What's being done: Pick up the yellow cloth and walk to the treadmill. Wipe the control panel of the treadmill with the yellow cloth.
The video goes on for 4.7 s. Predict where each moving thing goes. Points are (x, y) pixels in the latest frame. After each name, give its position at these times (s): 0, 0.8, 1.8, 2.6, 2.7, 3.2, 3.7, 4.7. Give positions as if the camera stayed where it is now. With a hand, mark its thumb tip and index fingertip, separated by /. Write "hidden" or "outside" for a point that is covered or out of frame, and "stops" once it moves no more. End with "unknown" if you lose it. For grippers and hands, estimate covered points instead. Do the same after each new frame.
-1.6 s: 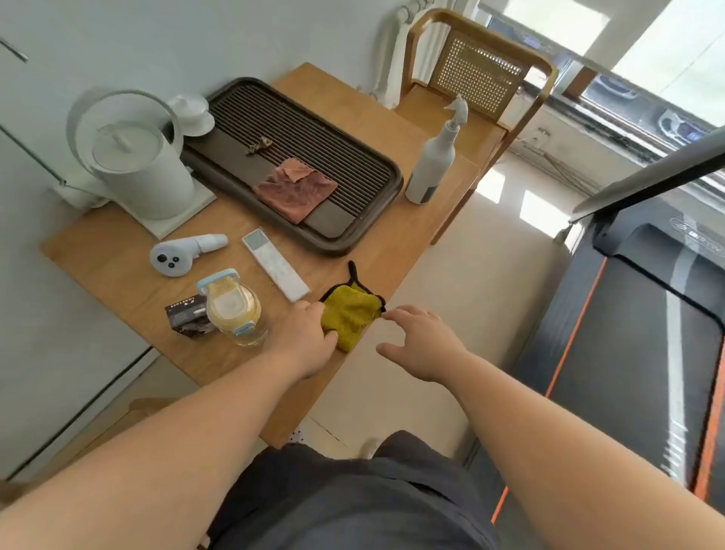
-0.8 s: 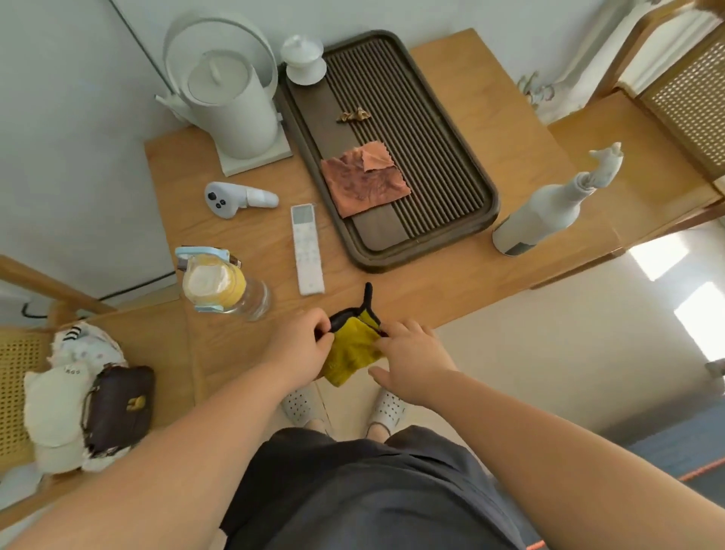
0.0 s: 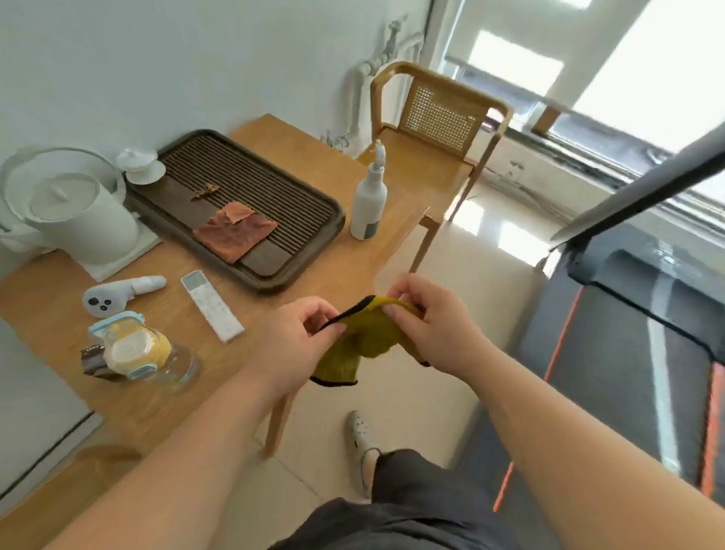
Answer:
yellow cloth with black trim: (362, 335) outside outside outside outside outside outside outside
left hand: (344, 323)/(342, 327) outside outside outside outside outside outside outside
right hand: (383, 304)/(384, 306) outside outside outside outside outside outside outside

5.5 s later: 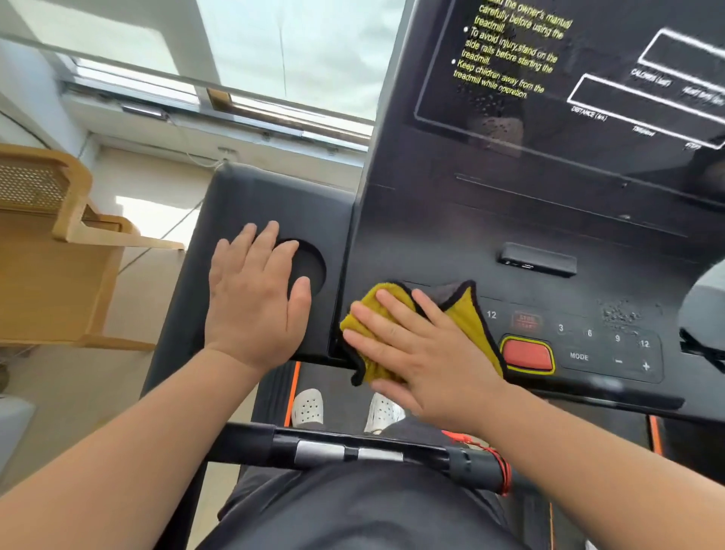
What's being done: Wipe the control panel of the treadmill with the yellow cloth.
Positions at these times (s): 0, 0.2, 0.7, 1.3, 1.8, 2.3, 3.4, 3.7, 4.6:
yellow cloth with black trim: (419, 337) (442, 323) (422, 333) (395, 326) (415, 322) (478, 334) (477, 353) (561, 365) (582, 356)
left hand: (299, 277)/(288, 250) (297, 278)/(286, 248) (299, 279)/(286, 247) (301, 279)/(290, 248) (300, 279)/(292, 239) (301, 278)/(293, 239) (376, 309)/(368, 261) (417, 319)/(407, 268) (474, 315)/(441, 269)
right hand: (373, 379)/(350, 324) (390, 339)/(384, 266) (382, 371)/(359, 314) (345, 353)/(335, 290) (359, 307)/(392, 244) (431, 323)/(455, 267) (433, 344)/(474, 297) (549, 317)/(600, 307) (557, 326)/(587, 279)

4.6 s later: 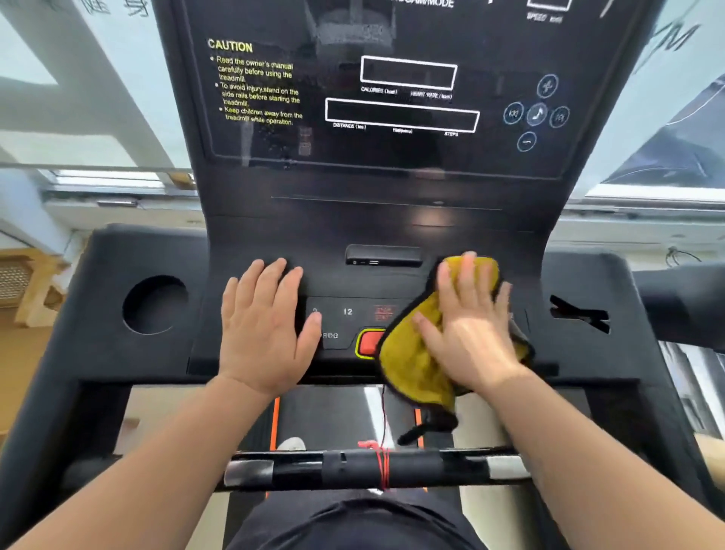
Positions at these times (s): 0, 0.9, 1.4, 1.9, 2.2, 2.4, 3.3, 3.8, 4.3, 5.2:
yellow cloth with black trim: (450, 337) (489, 352) (461, 338) (474, 335) (471, 352) (488, 349) (438, 349) (376, 344) (345, 334) (266, 342)
left hand: (311, 311)/(291, 277) (319, 317)/(299, 283) (319, 317)/(299, 284) (318, 317)/(298, 286) (319, 315)/(299, 285) (318, 316)/(300, 287) (308, 312)/(298, 280) (273, 304)/(266, 275) (232, 309)/(231, 284) (187, 315)/(208, 301)
right hand: (417, 312)/(443, 264) (451, 366)/(437, 317) (417, 333)/(421, 277) (427, 319)/(454, 262) (429, 379)/(440, 318) (436, 352)/(473, 297) (378, 378)/(413, 287) (318, 371)/(343, 286) (261, 341)/(309, 280) (219, 350)/(236, 295)

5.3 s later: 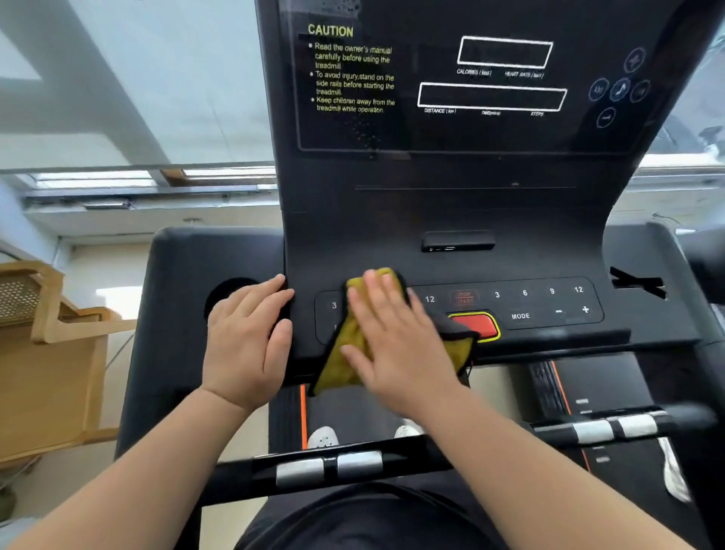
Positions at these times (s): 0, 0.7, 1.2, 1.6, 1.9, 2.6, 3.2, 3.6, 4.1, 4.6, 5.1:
yellow cloth with black trim: (385, 337) (385, 340) (348, 326) (390, 312) (367, 312) (366, 270) (448, 113) (383, 128) outside (392, 141) outside
left hand: (282, 319)/(288, 299) (271, 315)/(289, 300) (249, 304)/(266, 281) (256, 304)/(269, 284) (251, 295)/(265, 272) (243, 180)/(254, 152) (278, 126)/(287, 103) (260, 115)/(278, 98) (248, 102)/(263, 63) (238, 93)/(262, 63) (237, 93)/(265, 54)
right hand: (345, 344)/(357, 287) (340, 360)/(334, 305) (294, 345)/(293, 285) (334, 307)/(344, 239) (303, 322)/(295, 254) (331, 242)/(334, 169) (424, 39)/outside (312, 142)/(308, 50) outside (343, 170)/(295, 115) outside

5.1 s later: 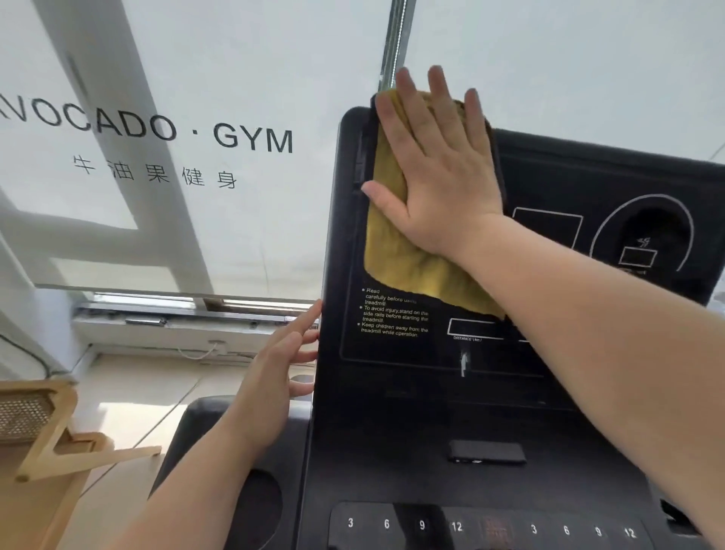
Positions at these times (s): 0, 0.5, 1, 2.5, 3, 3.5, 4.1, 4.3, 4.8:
yellow cloth with black trim: (431, 210) (438, 335) (384, 240) (400, 314) (483, 347) (397, 312) (471, 243) (420, 246) (481, 334)
left hand: (300, 332)/(326, 296) (300, 335)/(324, 295) (302, 336)/(324, 300) (303, 338)/(320, 298) (312, 346)/(328, 300) (313, 341)/(326, 299) (312, 348)/(328, 301) (309, 346)/(325, 300) (342, 343)/(325, 300)
right hand: (368, 178)/(390, 90) (390, 342)/(376, 278) (339, 212)/(363, 138) (359, 300)/(395, 237) (445, 317)/(485, 259) (347, 311)/(357, 242) (432, 205)/(472, 133) (371, 229)/(393, 153) (430, 326)/(431, 264)

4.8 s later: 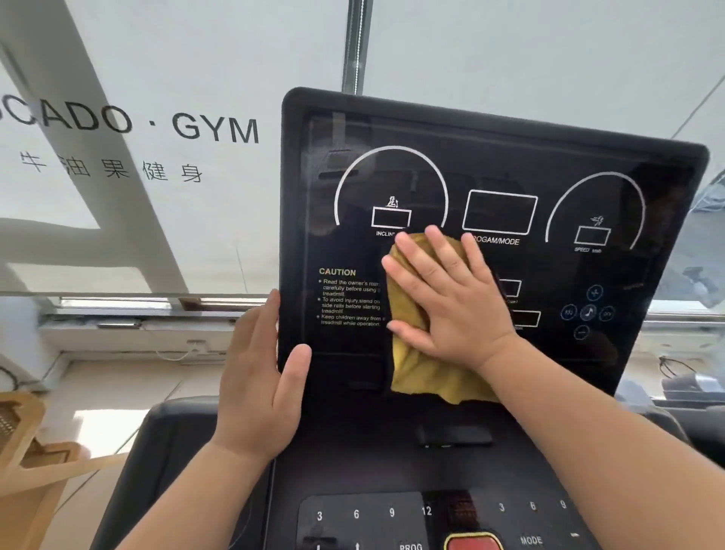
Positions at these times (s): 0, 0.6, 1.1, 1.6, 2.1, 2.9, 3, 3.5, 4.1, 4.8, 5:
yellow cloth with black trim: (442, 320) (373, 309) (542, 354) (495, 277) (570, 266) (578, 303) (607, 276) (500, 296) (636, 237) (613, 334) (634, 248)
left hand: (296, 337)/(280, 293) (282, 325)/(275, 291) (392, 349)/(368, 294) (395, 342)/(368, 298) (405, 331)/(374, 297) (431, 334)/(408, 283) (436, 338)/(414, 283) (449, 344)/(434, 277) (501, 370)/(486, 311) stops
right hand: (391, 315)/(390, 251) (324, 304)/(327, 235) (496, 316)/(541, 257) (440, 276)/(446, 200) (521, 239)/(556, 163) (528, 283)/(555, 216) (569, 228)/(615, 165) (454, 283)/(464, 216) (598, 221)/(630, 150) (563, 336)/(559, 281) (596, 242)/(623, 169)

